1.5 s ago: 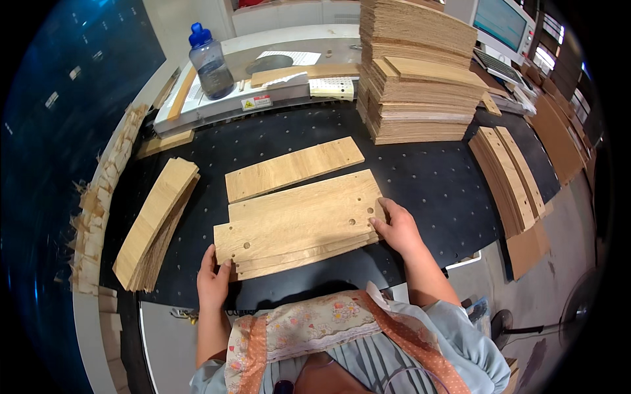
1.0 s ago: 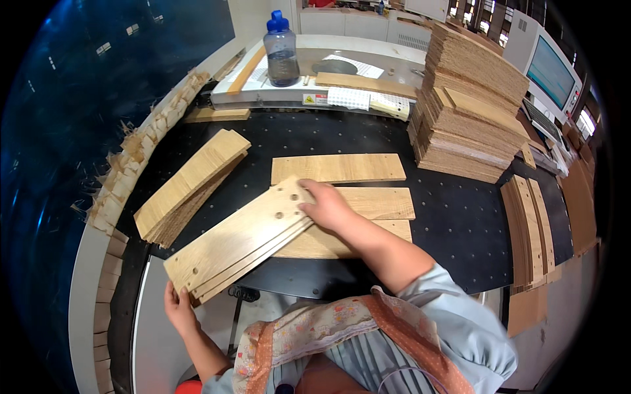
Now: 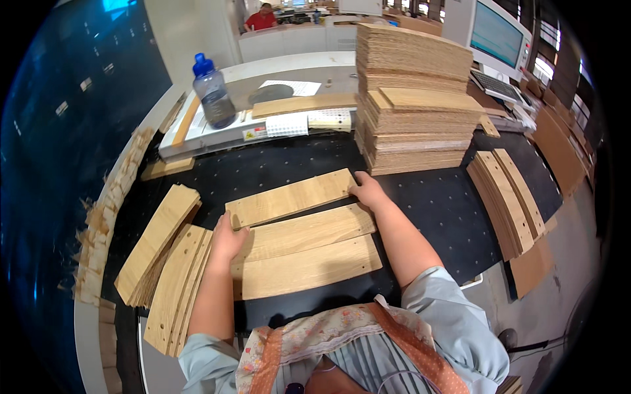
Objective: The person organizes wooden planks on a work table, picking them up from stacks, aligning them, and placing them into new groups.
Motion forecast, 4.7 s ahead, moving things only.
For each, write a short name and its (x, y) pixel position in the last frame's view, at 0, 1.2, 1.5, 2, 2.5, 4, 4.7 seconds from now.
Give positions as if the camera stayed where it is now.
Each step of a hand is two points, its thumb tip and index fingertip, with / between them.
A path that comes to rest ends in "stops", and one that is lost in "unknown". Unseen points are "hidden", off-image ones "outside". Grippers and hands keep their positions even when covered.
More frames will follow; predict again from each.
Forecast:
bundle of three drilled wooden planks: (299, 229) (304, 261) (306, 264) (300, 228) (305, 227) (298, 226) (300, 211)
left hand: (245, 230)/(228, 213) (220, 276)/(207, 262) (223, 278)/(213, 265) (223, 261)/(199, 242) (264, 262)/(254, 222) (248, 262)/(250, 246) (254, 250)/(250, 240)
right hand: (347, 189)/(354, 173) (362, 243)/(365, 223) (364, 245)/(369, 224) (355, 210)/(363, 184) (321, 236)/(305, 204) (339, 224)/(329, 218) (334, 216)/(326, 208)

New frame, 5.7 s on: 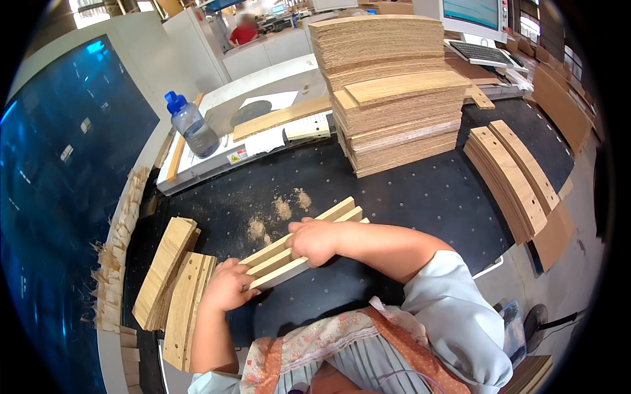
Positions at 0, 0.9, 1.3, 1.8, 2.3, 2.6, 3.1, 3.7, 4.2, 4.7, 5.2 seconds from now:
bundle of three drilled wooden planks: (286, 254) (244, 193) (269, 189) (288, 166) (333, 167) (352, 206) (348, 289) (298, 215) (315, 248) (354, 184) (291, 192)
left hand: (255, 292)/(253, 282) (266, 247)/(248, 223) (295, 241)/(272, 215) (314, 229)/(291, 200) (339, 231)/(308, 190) (193, 240)/(182, 222) (184, 296)/(172, 281) (199, 333)/(184, 321) (297, 286)/(296, 257) (331, 262)/(331, 242) (316, 256)/(307, 239)
right hand: (313, 262)/(304, 258) (286, 254)/(279, 237) (312, 247)/(305, 229) (334, 232)/(328, 215) (361, 227)/(359, 211) (383, 225)/(386, 215) (375, 293)/(374, 290) (319, 227)/(319, 218) (338, 260)/(330, 256) (335, 248)/(331, 233) (339, 248)/(342, 199)

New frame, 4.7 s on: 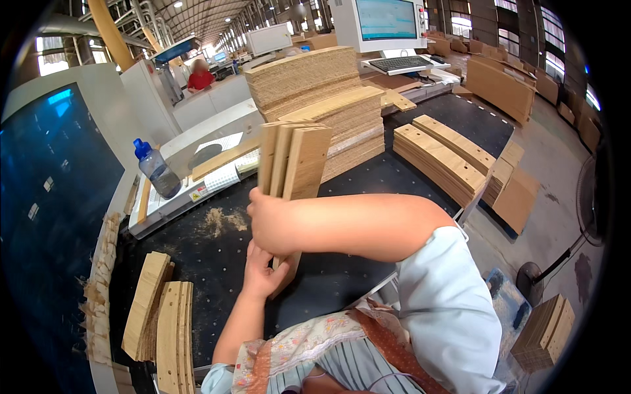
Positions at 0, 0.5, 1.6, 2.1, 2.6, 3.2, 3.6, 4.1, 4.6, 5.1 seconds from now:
bundle of three drilled wooden planks: (289, 192) (240, 211) (232, 213) (256, 228) (231, 216) (234, 218) (246, 211) (249, 223) (339, 271) (345, 281)
left hand: (288, 263)/(282, 246) (273, 260)/(262, 248) (260, 250)/(239, 236) (223, 246)/(221, 230) (249, 245)/(262, 241) (265, 261)/(256, 224) (275, 257)/(278, 197) (287, 259)/(282, 200) (333, 310)/(343, 291) (341, 296)/(322, 262)
right hand: (284, 246)/(279, 235) (283, 236)/(277, 200) (269, 246)/(267, 223) (362, 189)/(337, 178) (288, 281)/(284, 226) (290, 287)/(285, 231) (301, 276)/(314, 227) (321, 271)/(321, 225) (392, 266)/(360, 249) (400, 266)/(368, 257)

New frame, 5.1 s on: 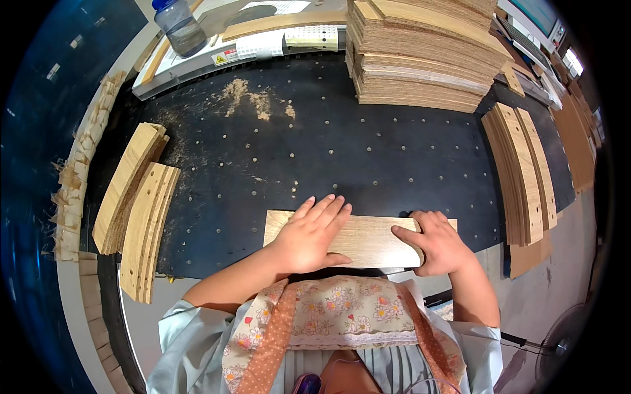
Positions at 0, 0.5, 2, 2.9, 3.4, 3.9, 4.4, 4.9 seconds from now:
left hand: (346, 257)/(347, 206) (299, 196)/(296, 172) (356, 228)/(334, 226) (353, 205)/(330, 217) (184, 144)/(291, 108) (173, 160)/(230, 111) (261, 228)/(260, 177) (277, 233)/(282, 174)
right hand: (422, 261)/(399, 232) (421, 262)/(399, 233) (415, 264)/(399, 242) (413, 263)/(395, 241) (414, 261)/(397, 241) (417, 261)/(398, 237) (419, 252)/(402, 238) (431, 262)/(423, 236)

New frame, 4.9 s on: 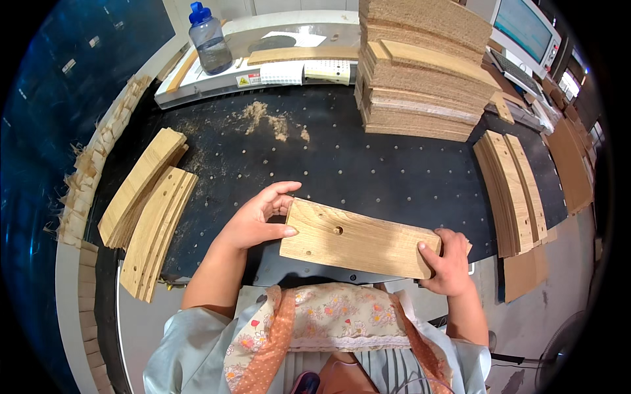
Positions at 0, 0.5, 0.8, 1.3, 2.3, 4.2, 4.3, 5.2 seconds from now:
bundle of three drilled wooden planks: (370, 242) (388, 220) (395, 223) (362, 203) (337, 201) (329, 192) (329, 192) (337, 178)
left hand: (293, 235)/(299, 185) (298, 234)/(341, 152) (341, 259)/(355, 159) (358, 240)/(375, 187) (320, 236)/(351, 167) (316, 208)/(332, 166) (316, 211)/(332, 167) (326, 210)/(342, 167)
right hand: (429, 272)/(421, 244) (422, 294)/(441, 255) (423, 292)/(446, 259) (400, 293)/(418, 244) (407, 300)/(408, 236) (372, 285)/(389, 228) (372, 286)/(389, 228) (370, 280)/(390, 222)

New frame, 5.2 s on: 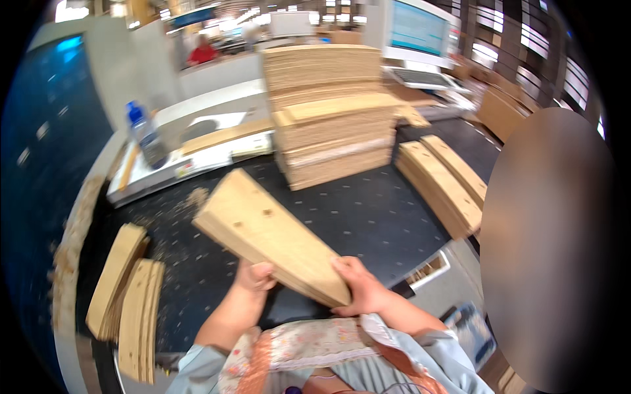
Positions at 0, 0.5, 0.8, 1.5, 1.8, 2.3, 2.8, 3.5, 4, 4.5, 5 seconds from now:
bundle of three drilled wooden planks: (273, 238) (408, 188) (469, 165) (447, 159) (452, 162) stops
left hand: (270, 266)/(274, 228) (309, 239)/(300, 209) (287, 241)/(283, 225) (299, 235)/(294, 224) (244, 212)/(275, 193) (182, 275)/(199, 251) (136, 333)/(137, 308) (131, 368)/(126, 340) outside/(167, 383) (159, 361)/(150, 344) (163, 375)/(154, 356)
right hand: (336, 310)/(332, 258) (423, 263)/(440, 215) (481, 213)/(491, 182) (467, 194)/(472, 167) (454, 172)/(454, 143) (349, 276)/(326, 258) (291, 292)/(264, 277) (301, 279)/(287, 265) (285, 276)/(271, 268) (298, 285)/(284, 276) (293, 283)/(278, 276)

